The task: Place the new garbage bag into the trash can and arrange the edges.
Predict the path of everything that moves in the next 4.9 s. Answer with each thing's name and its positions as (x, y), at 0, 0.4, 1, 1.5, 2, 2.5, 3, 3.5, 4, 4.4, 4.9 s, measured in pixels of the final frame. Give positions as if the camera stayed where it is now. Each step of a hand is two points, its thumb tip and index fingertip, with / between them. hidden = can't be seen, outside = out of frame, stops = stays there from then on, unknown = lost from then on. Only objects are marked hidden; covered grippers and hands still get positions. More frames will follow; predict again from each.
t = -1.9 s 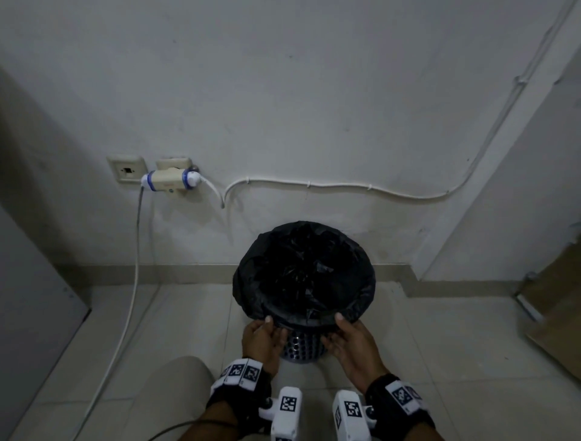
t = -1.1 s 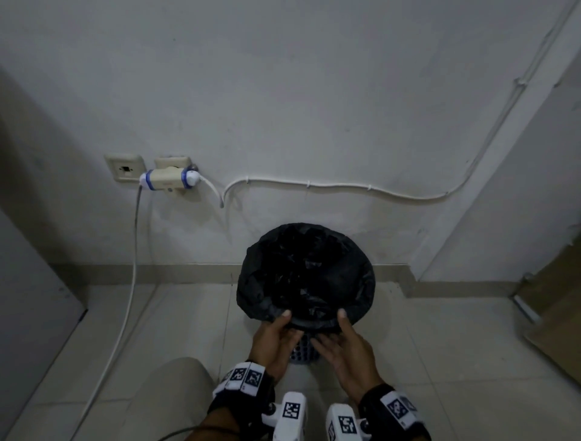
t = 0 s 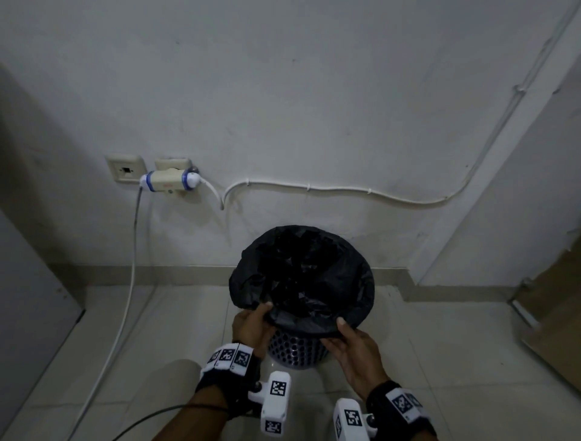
left hand: (272, 304)/(275, 304) (286, 315)/(289, 309) (265, 323)/(269, 321) (276, 310)/(282, 307) (273, 314)/(281, 312) (266, 327)/(270, 321) (270, 307)/(274, 304) (269, 311)/(278, 307) (258, 322)/(261, 325) (270, 307)/(270, 311) (295, 323)/(297, 317)
right hand: (337, 320)/(331, 316) (324, 323)/(321, 317) (329, 324)/(328, 312) (338, 316)/(333, 311) (326, 320)/(327, 311) (328, 321)/(328, 311) (333, 317)/(330, 312) (322, 322)/(319, 316) (323, 323)/(319, 317) (324, 321)/(321, 315) (327, 324)/(323, 319)

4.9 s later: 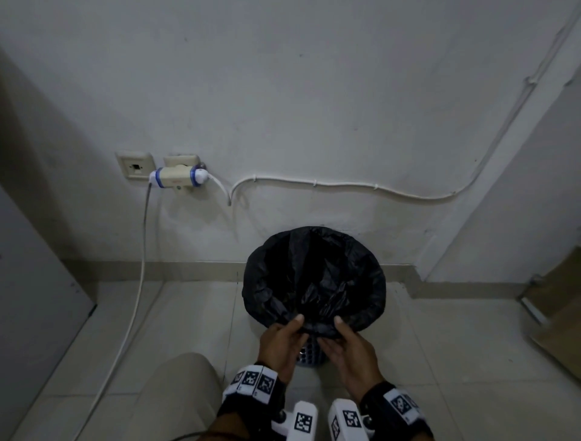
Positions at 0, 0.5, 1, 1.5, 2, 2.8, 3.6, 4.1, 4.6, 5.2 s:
left hand: (302, 317)/(304, 311) (280, 322)/(282, 317) (284, 303)/(286, 303) (304, 311)/(306, 308) (271, 312)/(275, 312) (293, 309)/(295, 304) (280, 312)/(287, 312) (278, 314)/(286, 311) (283, 299)/(288, 298) (278, 302)/(287, 300)
right hand: (334, 318)/(330, 313) (336, 318)/(333, 310) (337, 316)/(333, 310) (342, 313)/(331, 311) (341, 312)/(334, 304) (351, 308)/(341, 304) (339, 315)/(334, 306) (339, 316)/(336, 310) (342, 316)/(337, 309) (337, 316)/(337, 304)

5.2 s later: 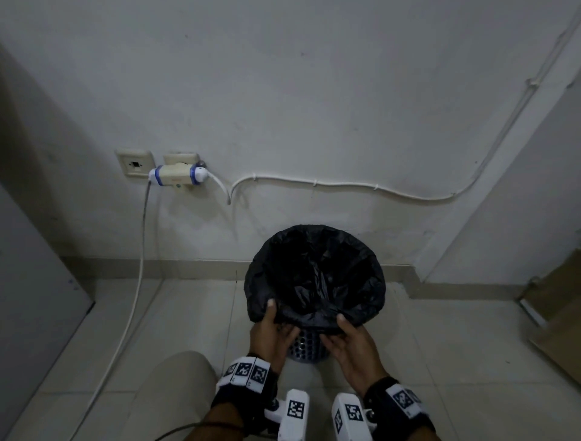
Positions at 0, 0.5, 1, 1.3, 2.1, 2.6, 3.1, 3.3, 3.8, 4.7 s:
left hand: (277, 301)/(286, 300) (266, 302)/(276, 304) (280, 294)/(285, 293) (267, 302)/(275, 305) (279, 303)/(279, 308) (295, 315)/(298, 310) (270, 302)/(280, 302) (260, 306)/(272, 302) (264, 295)/(268, 301) (267, 299)/(276, 302)
right hand: (336, 316)/(336, 305) (336, 316)/(335, 305) (339, 316)/(337, 305) (343, 315)/(340, 303) (343, 310)/(330, 314) (335, 316)/(328, 313) (335, 317)/(328, 310) (336, 318)/(330, 310) (336, 318)/(330, 310) (340, 314)/(339, 304)

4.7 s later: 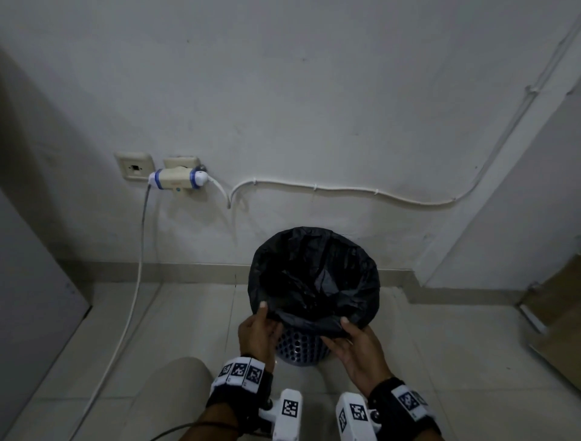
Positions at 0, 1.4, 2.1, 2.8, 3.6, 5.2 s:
black garbage bag: (313, 282) (311, 288) (315, 293) (314, 294) (315, 307) hidden
dark perforated trash can: (303, 347) (296, 354) (288, 358) (287, 359) (295, 373) (306, 371)
left hand: (267, 305)/(275, 308) (271, 305)/(273, 303) (266, 301)/(260, 305) (266, 305)/(270, 297) (259, 320)/(246, 304) unknown
right hand: (340, 320)/(338, 309) (336, 327)/(334, 315) (321, 336)/(321, 323) (320, 339)/(321, 330) (339, 355)/(335, 348) unknown

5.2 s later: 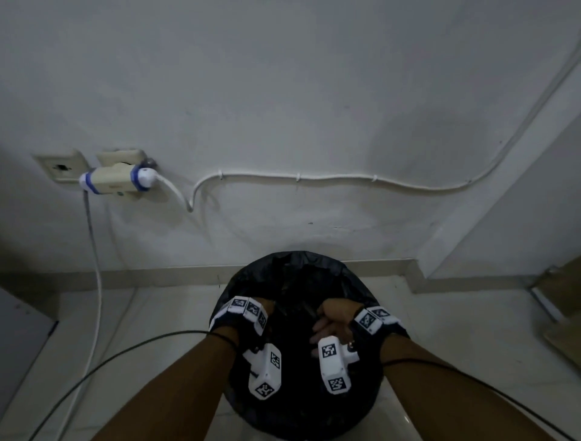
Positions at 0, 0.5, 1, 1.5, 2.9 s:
black garbage bag: hidden (294, 330) (303, 337) (303, 341) (295, 300)
dark perforated trash can: (301, 382) (301, 382) (301, 382) (291, 402) (288, 362)

